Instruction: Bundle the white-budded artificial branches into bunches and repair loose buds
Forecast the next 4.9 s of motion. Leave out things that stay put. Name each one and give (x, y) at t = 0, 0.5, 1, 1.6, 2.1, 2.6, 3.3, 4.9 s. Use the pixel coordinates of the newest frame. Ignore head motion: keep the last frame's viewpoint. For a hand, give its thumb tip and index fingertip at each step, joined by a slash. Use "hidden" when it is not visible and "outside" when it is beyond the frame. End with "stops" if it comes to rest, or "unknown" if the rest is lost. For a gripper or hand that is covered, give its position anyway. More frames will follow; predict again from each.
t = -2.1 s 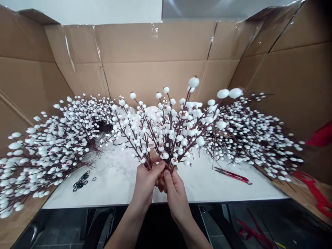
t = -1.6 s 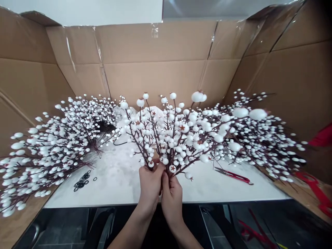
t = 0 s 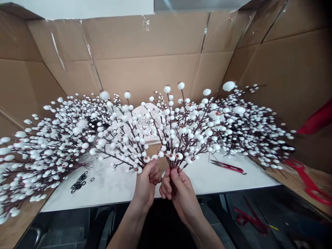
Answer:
bunch of white-budded branches: (127, 138) (124, 136) (128, 140) (135, 137) (137, 137) (136, 136) (133, 136) (126, 141)
bunch of white-budded branches: (189, 130) (204, 132) (229, 145) (185, 132) (189, 135) (196, 138) (218, 150) (219, 147)
left hand: (158, 157)/(150, 174) (150, 153)/(148, 171) (154, 155)/(154, 176) (166, 160)/(164, 161) (164, 161)/(163, 171) (160, 157)/(162, 170) (161, 157)/(158, 167) (154, 158)/(156, 169)
right hand: (173, 167)/(167, 176) (176, 163)/(171, 170) (177, 158)/(170, 170) (172, 165)/(167, 176) (166, 168)/(162, 175) (166, 174)/(162, 180) (171, 180)/(166, 188) (175, 177)/(169, 187)

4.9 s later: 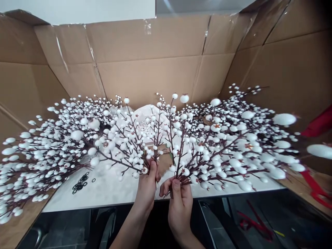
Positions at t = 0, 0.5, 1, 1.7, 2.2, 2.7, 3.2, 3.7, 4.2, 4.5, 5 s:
bunch of white-budded branches: (127, 142) (134, 142) (142, 142) (151, 145) (153, 145) (134, 144) (136, 143) (135, 146) (130, 146) (123, 144) (128, 146)
bunch of white-budded branches: (220, 149) (198, 141) (229, 142) (241, 150) (232, 151) (212, 140) (185, 139) (192, 144) (199, 149) (206, 154) (212, 140)
left hand: (155, 159)/(157, 170) (150, 159)/(159, 167) (157, 163)/(164, 176) (160, 165)/(165, 179) (161, 169)/(169, 180) (158, 164)/(159, 181) (169, 171)/(165, 170) (165, 168)/(162, 171) (159, 164)/(155, 174) (155, 160)/(153, 171) (161, 165)/(159, 177)
right hand: (176, 179)/(170, 189) (178, 174)/(172, 182) (184, 167)/(175, 167) (185, 174)/(177, 173) (179, 177)/(168, 175) (179, 173)/(175, 180) (168, 176)/(163, 176) unknown

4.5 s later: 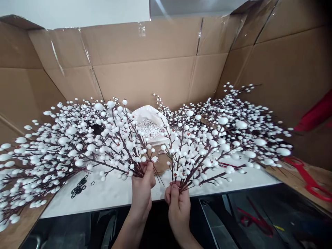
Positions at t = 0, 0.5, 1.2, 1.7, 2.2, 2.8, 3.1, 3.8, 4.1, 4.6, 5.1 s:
bunch of white-budded branches: (120, 145) (126, 147) (125, 146) (130, 148) (125, 150) (132, 151) (136, 149) (128, 148) (133, 147) (133, 151) (118, 157)
bunch of white-budded branches: (202, 152) (207, 138) (196, 139) (195, 136) (195, 134) (188, 141) (191, 141) (198, 142) (204, 141) (196, 137) (186, 134)
left hand: (153, 161)/(151, 171) (159, 165)/(157, 177) (156, 164)/(155, 170) (162, 168)/(160, 171) (152, 166)/(157, 176) (155, 169)/(155, 165) (161, 169)/(159, 165) (151, 164)/(155, 173) (155, 169)/(156, 182) (159, 172)/(158, 194) (151, 170)/(160, 187)
right hand: (175, 182)/(172, 191) (179, 163)/(173, 172) (172, 165)/(171, 172) unknown

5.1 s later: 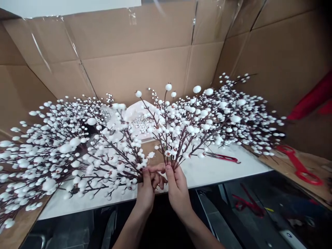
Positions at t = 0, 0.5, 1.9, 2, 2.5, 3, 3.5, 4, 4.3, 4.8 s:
bunch of white-budded branches: (112, 156) (104, 145) (138, 143) (140, 144) (140, 145) (133, 143) (141, 144) (140, 142) (139, 141) (140, 144)
bunch of white-budded branches: (181, 128) (171, 132) (217, 123) (223, 122) (219, 124) (215, 123) (214, 124) (215, 125) (214, 126) (209, 125)
left hand: (146, 166)/(156, 182) (141, 162)/(148, 176) (154, 168)/(159, 176) (154, 172)/(156, 188) (155, 183)/(156, 205) (159, 172)/(155, 193) (153, 172)/(152, 196) (157, 173)/(158, 188) (158, 172)/(161, 183) (159, 175)/(155, 197)
right hand: (167, 164)/(160, 168) (160, 168)/(158, 174) (189, 170)/(182, 180) (192, 169)/(187, 180) (192, 167)/(186, 177) (189, 167)/(183, 176) (188, 167)/(181, 178) (189, 167)/(183, 178) (189, 167)/(183, 179) (185, 166)/(179, 177)

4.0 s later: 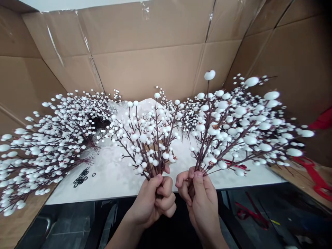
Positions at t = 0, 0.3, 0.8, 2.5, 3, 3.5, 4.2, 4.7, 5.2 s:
bunch of white-budded branches: (147, 140) (145, 139) (147, 141) (129, 145) (124, 147) (128, 144) (127, 145) (131, 141) (131, 141)
bunch of white-budded branches: (228, 128) (228, 129) (222, 127) (184, 133) (178, 130) (184, 132) (189, 134) (185, 135) (182, 136)
left hand: (162, 172)/(163, 187) (163, 171)/(165, 182) (164, 175)/(159, 196) (159, 163)/(158, 162) (158, 165)/(154, 160) (160, 163)/(162, 172) (155, 160)/(155, 178) (161, 164)/(160, 169) (161, 165)/(159, 162)
right hand: (196, 170)/(188, 180) (196, 170)/(188, 180) (192, 168)/(184, 178) (166, 167)/(159, 169) (159, 170)/(153, 167) (165, 168)/(158, 172) (172, 169)/(165, 178) (165, 172)/(157, 175) (165, 172)/(155, 170)

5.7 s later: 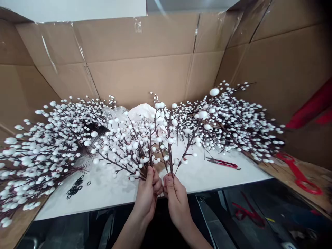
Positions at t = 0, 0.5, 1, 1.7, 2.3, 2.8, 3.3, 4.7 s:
bunch of white-budded branches: (131, 147) (129, 151) (134, 149) (136, 148) (135, 147) (136, 147) (134, 148) (141, 145)
bunch of white-budded branches: (179, 137) (180, 134) (167, 132) (171, 133) (179, 138) (168, 135) (166, 135) hidden
left hand: (153, 165)/(155, 180) (163, 172)/(162, 173) (159, 170)/(156, 164) (161, 170)/(160, 165) (160, 169)/(160, 174) (160, 170)/(161, 166) (162, 170)/(166, 175) (166, 173)/(161, 184)
right hand: (167, 176)/(164, 188) (163, 178)/(158, 178) (157, 177)/(153, 175) (159, 178)/(154, 182) (162, 179)/(156, 181) (161, 179)/(158, 179) unknown

